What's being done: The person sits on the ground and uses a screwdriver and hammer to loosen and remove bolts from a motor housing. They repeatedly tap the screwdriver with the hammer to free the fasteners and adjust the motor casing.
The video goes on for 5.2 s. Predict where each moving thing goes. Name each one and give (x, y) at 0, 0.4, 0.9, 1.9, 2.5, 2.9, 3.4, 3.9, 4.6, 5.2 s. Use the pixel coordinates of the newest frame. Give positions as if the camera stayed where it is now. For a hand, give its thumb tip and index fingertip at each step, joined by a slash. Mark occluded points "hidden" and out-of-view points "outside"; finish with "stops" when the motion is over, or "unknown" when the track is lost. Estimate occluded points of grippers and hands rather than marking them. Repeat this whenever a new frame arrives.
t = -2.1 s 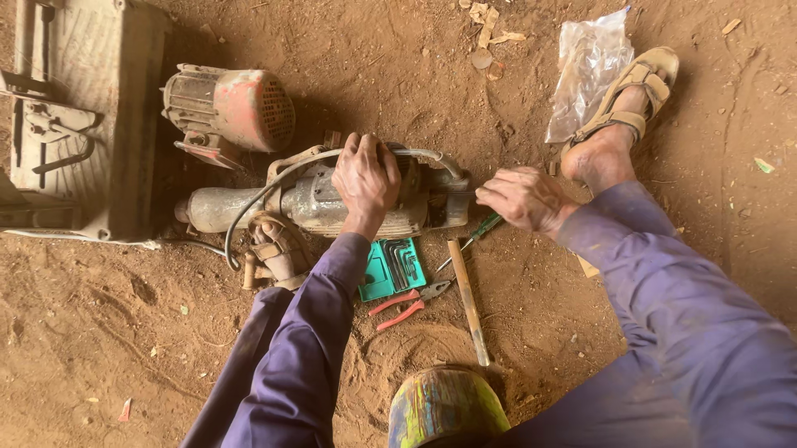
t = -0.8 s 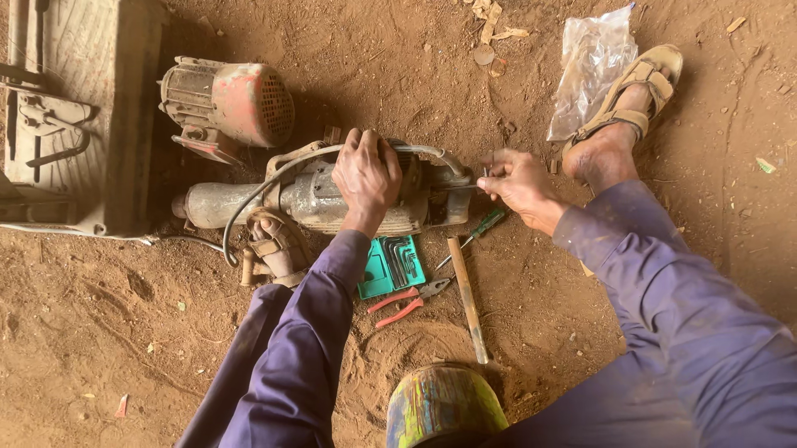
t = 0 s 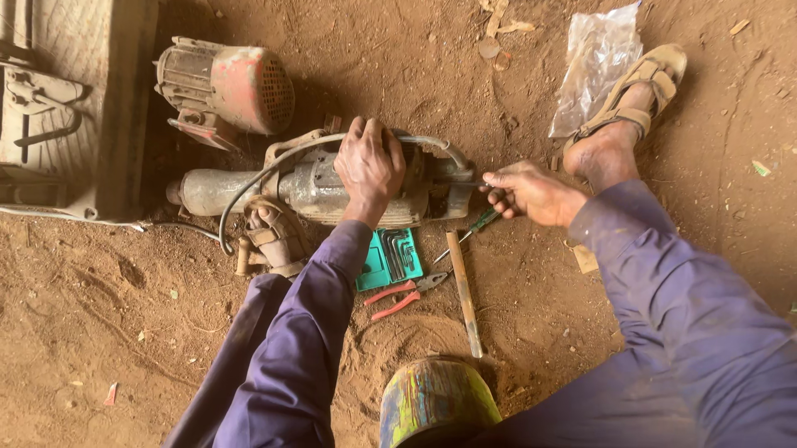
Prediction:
right hand: (488, 180)/(485, 190) (483, 170)/(487, 176) (483, 181)/(484, 170) (488, 187)/(487, 183) (487, 169)/(489, 176) (483, 183)/(479, 183) (481, 199)/(488, 195) (485, 184)/(486, 200) (479, 191)/(485, 184) (483, 188)/(488, 179)

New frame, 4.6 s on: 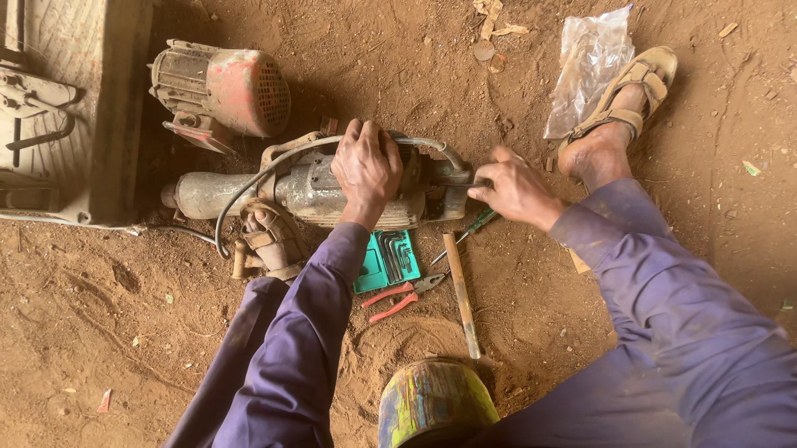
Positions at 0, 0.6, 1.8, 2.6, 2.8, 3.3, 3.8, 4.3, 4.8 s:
black hex key: (471, 185) (463, 185) (531, 236) (522, 233) (519, 233) (517, 232) stops
left hand: (383, 133)/(376, 140) (380, 133)/(374, 139) (442, 173)/(444, 182) (440, 180)/(441, 187) stops
right hand: (476, 192)/(482, 184) (481, 188)/(486, 180) (545, 247)/(560, 251) (526, 251)/(547, 253) (523, 253)/(544, 255) stops

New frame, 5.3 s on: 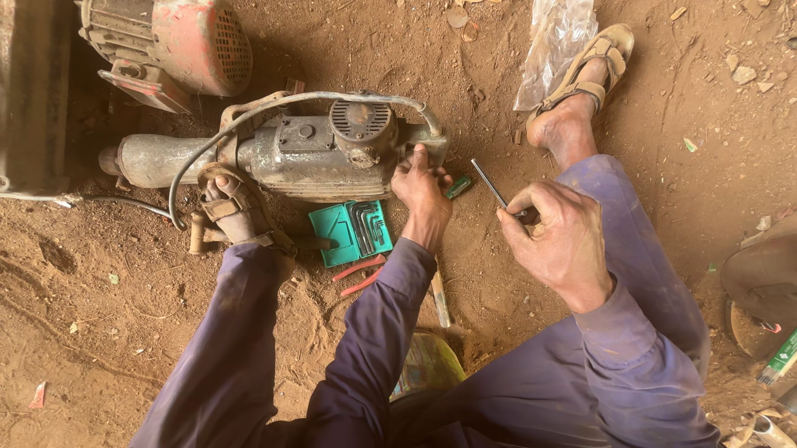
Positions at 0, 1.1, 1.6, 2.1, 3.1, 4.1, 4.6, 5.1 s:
black hex key: (494, 189) (478, 195) (463, 199) (418, 195) (413, 193) hidden hidden hidden
left hand: (418, 146)/(420, 158) (441, 215)/(441, 217) (429, 250)/(429, 261) (419, 230)/(426, 234) (407, 218)/(416, 223) (403, 208)/(412, 216) (405, 210)/(411, 222) (350, 205)/(349, 208)
right hand: (502, 211)/(519, 211) (488, 203)/(497, 202) (463, 203)/(464, 199) (415, 198)/(415, 195) (407, 188)/(409, 189) (405, 182)/(406, 187) stops

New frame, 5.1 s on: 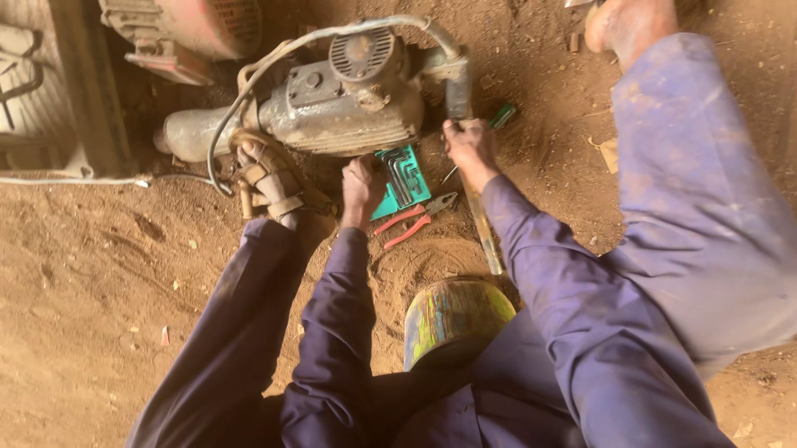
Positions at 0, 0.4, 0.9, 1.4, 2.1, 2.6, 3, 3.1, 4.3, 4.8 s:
rusty metal pipe: (479, 221) (479, 221) (479, 221) (479, 221) (467, 189) (478, 199) (473, 201) (469, 201) (476, 207) (447, 204)
small hammer: (255, 200) (274, 226) (299, 259) (390, 227) stops
left hand: (384, 154)/(384, 158) (338, 171)/(331, 150) (365, 191)/(365, 193) (407, 193)/(397, 180) (416, 199)/(400, 192) (447, 145)/(445, 166) (446, 148)/(443, 167) (453, 155)/(446, 168) (429, 164)/(450, 126) (433, 190)/(436, 205)
right hand: (443, 118)/(446, 131) (459, 128)/(461, 123) (455, 131)/(454, 135) (491, 135)/(487, 139) (459, 190)/(476, 183) (466, 169)/(474, 167) (465, 174)/(473, 164) (458, 177)/(464, 174) (449, 194)/(454, 197) (455, 205)/(442, 202)

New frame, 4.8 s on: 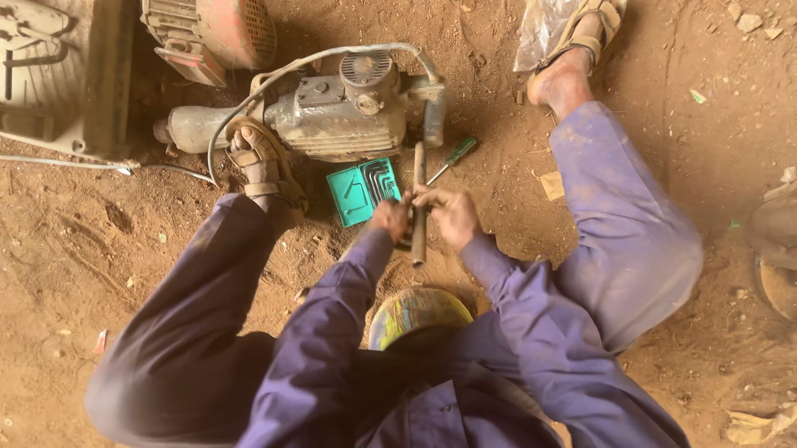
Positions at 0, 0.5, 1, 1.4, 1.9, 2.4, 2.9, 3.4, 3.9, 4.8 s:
rusty metal pipe: (420, 204) (417, 199) (414, 221) (416, 229) (410, 226) (419, 204) (448, 220) (455, 218) (462, 216) (462, 216)
left hand: (407, 194)/(408, 212) (420, 240)/(409, 229) (410, 98)/(391, 39) (409, 91)/(401, 47) (409, 91)/(401, 75) (405, 84)/(401, 39) (403, 84)/(395, 35) (402, 84)/(389, 39) (399, 87)/(383, 45) (396, 88)/(379, 45)
right hand: (426, 207)/(416, 203) (407, 211)/(410, 218) (405, 213)/(417, 213) (404, 230)/(419, 228) (409, 209)/(424, 207) (443, 145)/(455, 149) (449, 165)/(457, 174) (414, 165)/(420, 176) (418, 157)/(418, 167) (431, 151)/(429, 155)

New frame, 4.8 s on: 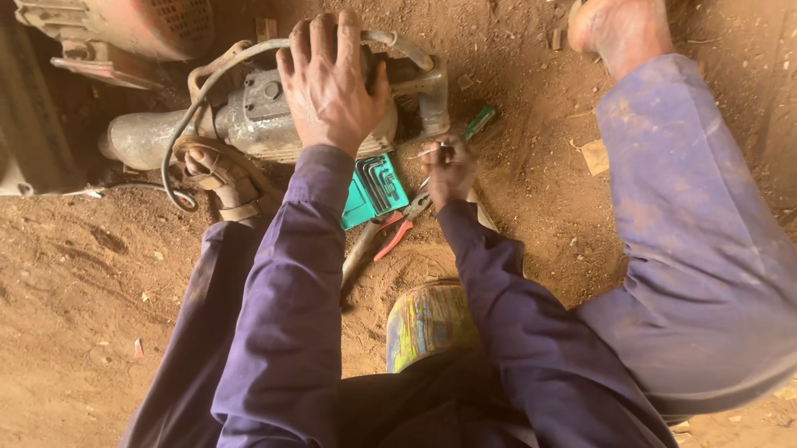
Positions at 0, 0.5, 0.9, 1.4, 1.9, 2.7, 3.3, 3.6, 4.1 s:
black hex key: (431, 151) (430, 142) (426, 138) (424, 136) (430, 135) (425, 134) hidden hidden hidden
left hand: (376, 65)/(340, 6) (377, 63)/(343, 7) (376, 64)/(342, 8) (376, 64)/(340, 8) (376, 64)/(339, 6) (375, 65)/(339, 9) (378, 68)/(340, 12) (390, 61)/(357, 3) (388, 53)/outside
right hand: (434, 132)/(433, 138) (431, 138)/(430, 131) (431, 135)/(430, 132) (446, 134)/(441, 124) (435, 134)/(431, 129) (441, 128)/(450, 120) (457, 89)/(467, 87) (455, 103)/(457, 105) (444, 98)/(439, 110)

